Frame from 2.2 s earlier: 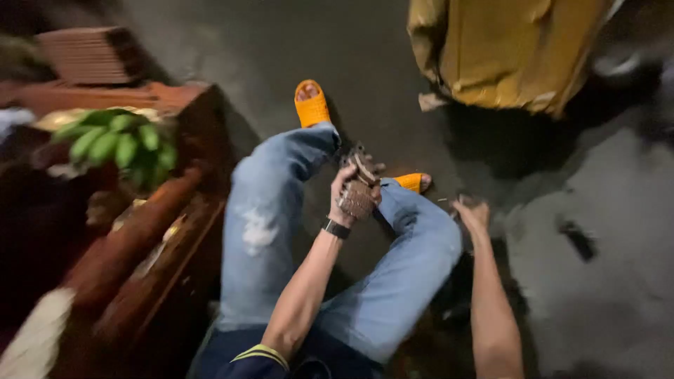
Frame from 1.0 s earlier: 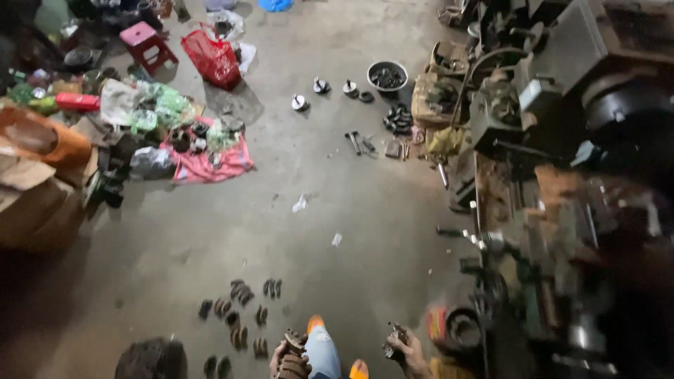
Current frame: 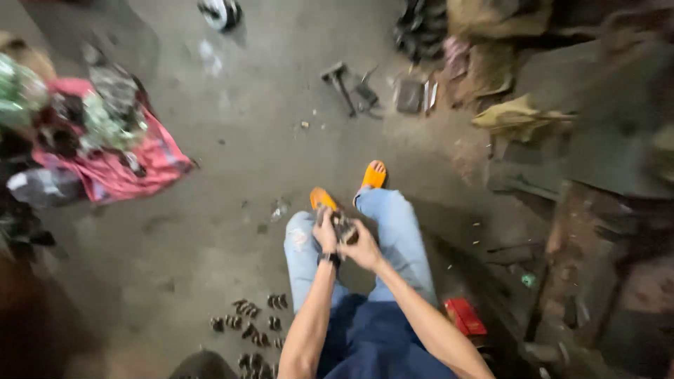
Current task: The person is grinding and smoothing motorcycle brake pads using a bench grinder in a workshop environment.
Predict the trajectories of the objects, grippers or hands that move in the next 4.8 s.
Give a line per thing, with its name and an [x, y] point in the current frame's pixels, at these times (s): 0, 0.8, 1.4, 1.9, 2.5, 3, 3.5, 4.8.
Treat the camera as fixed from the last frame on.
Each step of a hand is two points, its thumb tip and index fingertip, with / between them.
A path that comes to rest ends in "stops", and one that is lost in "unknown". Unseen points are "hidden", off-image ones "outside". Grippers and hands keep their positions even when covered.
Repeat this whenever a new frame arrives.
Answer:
large bunch of brake shoes: [336, 223] [332, 109] [334, 154] [356, 131] [383, 127] [374, 138] [254, 196] [274, 119]
small bunch of brake shoes: [349, 233] [302, 103] stops
tan rubber band: hidden hidden hidden [362, 133] [404, 119] [425, 91] hidden hidden
left hand: [333, 209]/[328, 208] [332, 121]/[326, 105] [328, 156]/[337, 149] [362, 144]/[351, 139] [389, 133]/[378, 131] [380, 148]/[370, 140] [247, 186]/[239, 183] [260, 114]/[268, 114]
right hand: [332, 249]/[342, 221] [327, 118]/[336, 114] [364, 149]/[357, 139] [368, 133]/[367, 127] [410, 113]/[408, 115] [439, 77]/[437, 80] [469, 57]/[470, 52] [280, 94]/[287, 90]

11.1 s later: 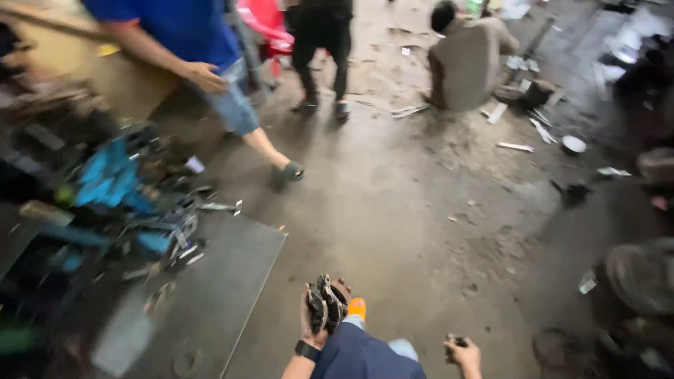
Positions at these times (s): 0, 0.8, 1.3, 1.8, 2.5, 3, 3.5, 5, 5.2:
large bunch of brake shoes: [326, 303] [474, 106] [590, 6] outside outside outside outside outside outside
small bunch of brake shoes: [455, 346] [539, 221] [569, 193] [635, 107] outside outside outside outside outside
left hand: [309, 286]/[337, 277] [467, 88]/[485, 103] outside/[597, 2] outside outside outside outside outside outside
right hand: [448, 341]/[453, 341] [531, 209]/[548, 226] [568, 182]/[576, 196] [635, 152]/[634, 164] outside outside outside outside outside

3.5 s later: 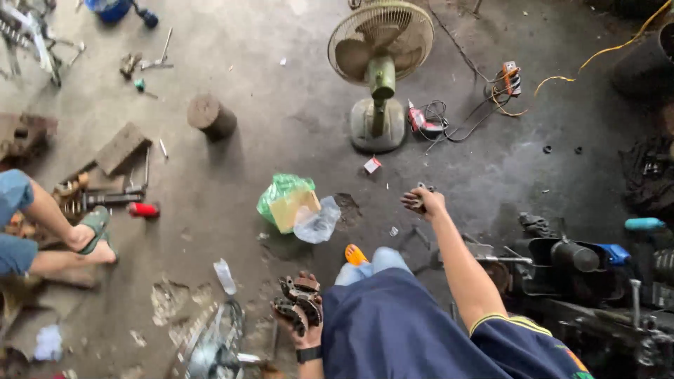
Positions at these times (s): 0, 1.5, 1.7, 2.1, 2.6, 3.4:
large bunch of brake shoes: [298, 303] outside outside outside outside outside
small bunch of brake shoes: [416, 200] [376, 17] outside outside outside outside
green standing fan: [380, 51] [366, 20] [358, 7] outside outside outside
left hand: [271, 302]/[295, 274] outside outside outside outside outside
right hand: [413, 189]/[416, 192] [377, 4]/[387, 22] outside/[381, 5] outside outside outside

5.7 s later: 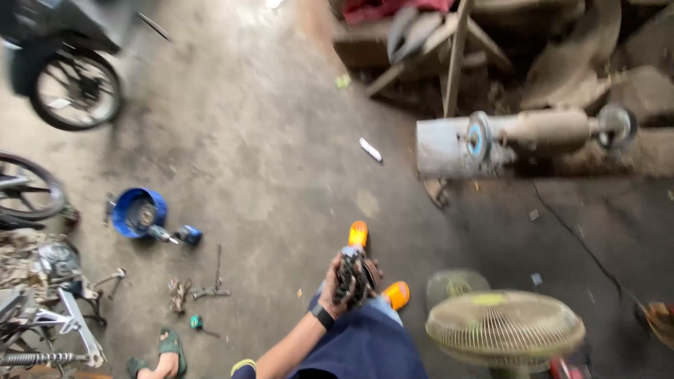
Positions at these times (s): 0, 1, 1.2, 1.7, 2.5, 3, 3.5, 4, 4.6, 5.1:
large bunch of brake shoes: [353, 277] [378, 203] stops
small bunch of brake shoes: hidden [384, 213] [389, 215] [469, 167] [494, 167] [496, 164] [496, 164] [496, 164] hidden hidden
single curved brake shoe: hidden hidden hidden [371, 209] [406, 211] [434, 214] [458, 209] [463, 187] [473, 179] [483, 175]
left hand: [341, 254]/[369, 257] [384, 196]/[375, 194] [372, 198]/[362, 197] [379, 209]/[380, 210] [406, 203]/[404, 204] [434, 208]/[432, 206] [426, 197]/[423, 201] [454, 186]/[453, 182] [464, 175]/[462, 178] [471, 171]/[471, 174]
right hand: [518, 342]/[527, 350] [377, 211]/[380, 213] [378, 214]/[382, 215] [460, 162]/[465, 160] [512, 166]/[523, 163] [429, 219]/[438, 211] [455, 209]/[458, 208] [460, 189]/[467, 185] [474, 183]/[475, 184] [483, 179]/[486, 180]

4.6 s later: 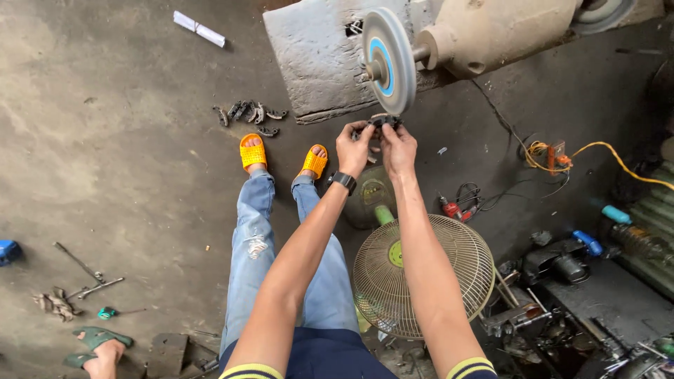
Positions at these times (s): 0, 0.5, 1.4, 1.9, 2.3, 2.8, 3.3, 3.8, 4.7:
single curved brake shoe: [383, 121] [397, 117] [387, 116] [390, 119] [391, 121] [374, 137] [377, 149] [388, 115] [402, 118]
left hand: [370, 126]/[367, 125] [380, 120]/[380, 121] [374, 125]/[373, 126] [380, 128]/[378, 129] [385, 130]/[382, 130] [368, 153]/[355, 145] [376, 150]/[374, 145] [384, 115]/[384, 113] [404, 116]/[404, 114]
right hand: [384, 124]/[386, 120] [397, 118]/[401, 115] [389, 117]/[390, 119] [395, 119]/[396, 123] [399, 118]/[401, 124] [375, 137]/[374, 137] [392, 161]/[398, 148] [404, 119]/[406, 116] [415, 122]/[417, 119]

